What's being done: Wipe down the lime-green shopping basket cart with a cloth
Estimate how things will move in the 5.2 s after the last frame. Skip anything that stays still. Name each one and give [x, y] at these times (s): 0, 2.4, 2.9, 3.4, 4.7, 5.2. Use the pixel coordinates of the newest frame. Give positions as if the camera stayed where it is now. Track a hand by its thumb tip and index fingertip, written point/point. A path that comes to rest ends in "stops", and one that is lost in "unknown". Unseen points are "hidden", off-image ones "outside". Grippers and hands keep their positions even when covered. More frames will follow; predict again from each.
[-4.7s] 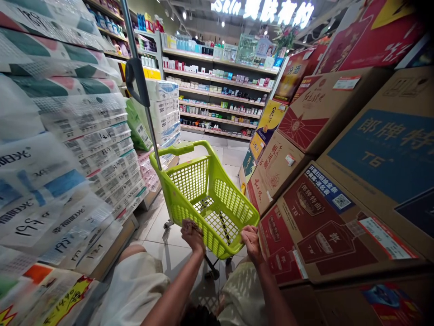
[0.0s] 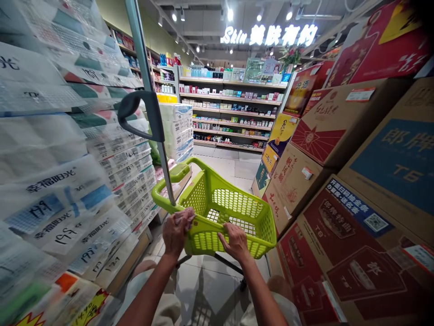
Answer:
pinkish cleaning cloth: [183, 218] hidden hidden [173, 204] [201, 222] [200, 229]
right hand: [220, 231]/[221, 227] [222, 235]/[222, 232] [216, 240]/[213, 227] [238, 238]/[234, 241] [242, 251]/[233, 268] [240, 253]/[232, 268]

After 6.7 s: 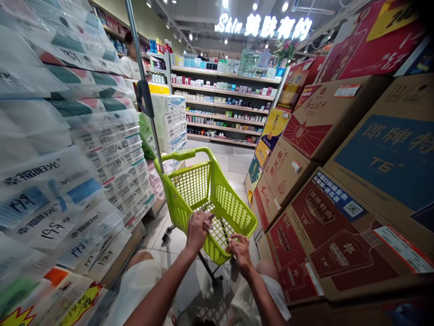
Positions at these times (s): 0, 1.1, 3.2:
lime-green shopping basket cart: [207, 201] [203, 202] [223, 196]
pinkish cleaning cloth: [204, 219] hidden [192, 224]
right hand: [233, 242]/[227, 256] [221, 217]/[220, 224] [211, 205]/[208, 206]

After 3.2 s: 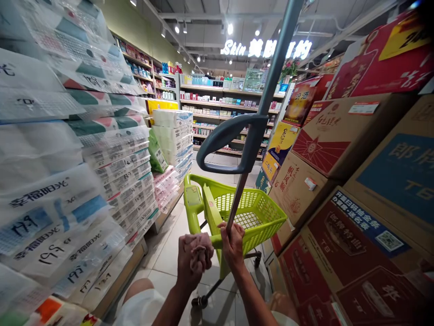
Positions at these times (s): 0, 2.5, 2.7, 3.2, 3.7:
pinkish cleaning cloth: [200, 250] [181, 208] [202, 230] [208, 218] [227, 213]
left hand: [200, 251]/[201, 245] [185, 209]/[184, 204] [200, 230]/[200, 221] [205, 224]/[213, 210] [230, 218]/[224, 217]
right hand: [222, 228]/[218, 228] [241, 242]/[240, 247] [248, 245]/[245, 248] [235, 255]/[231, 256] [246, 253]/[240, 254]

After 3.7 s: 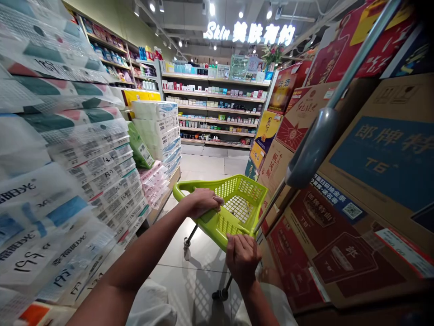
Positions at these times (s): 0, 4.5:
lime-green shopping basket cart: [227, 208] [218, 212]
right hand: [231, 237]/[227, 239] [229, 231]/[227, 218]

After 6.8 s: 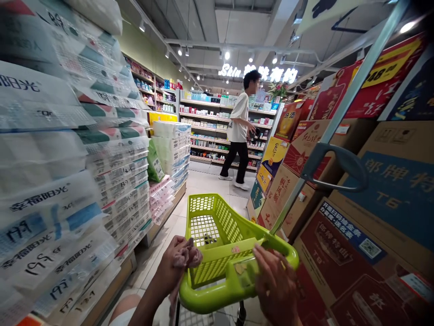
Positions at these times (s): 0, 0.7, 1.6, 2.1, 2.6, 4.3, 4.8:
lime-green shopping basket cart: [222, 246] [222, 239] [224, 238] [223, 240] [224, 239] [224, 229] [225, 233]
pinkish cleaning cloth: [186, 256] [191, 242] [184, 261] [188, 259] [192, 265] [211, 265] [203, 272]
left hand: [194, 249]/[191, 253] [197, 235]/[195, 236] [185, 258]/[179, 249] [190, 255]/[187, 248] [196, 272]/[191, 258] [215, 262]/[209, 255] [205, 269]/[203, 262]
right hand: [259, 272]/[250, 250] [242, 266]/[234, 249] [246, 265]/[238, 249] [258, 264]/[247, 251] [260, 264]/[247, 251] [240, 256]/[238, 269] [245, 272]/[248, 288]

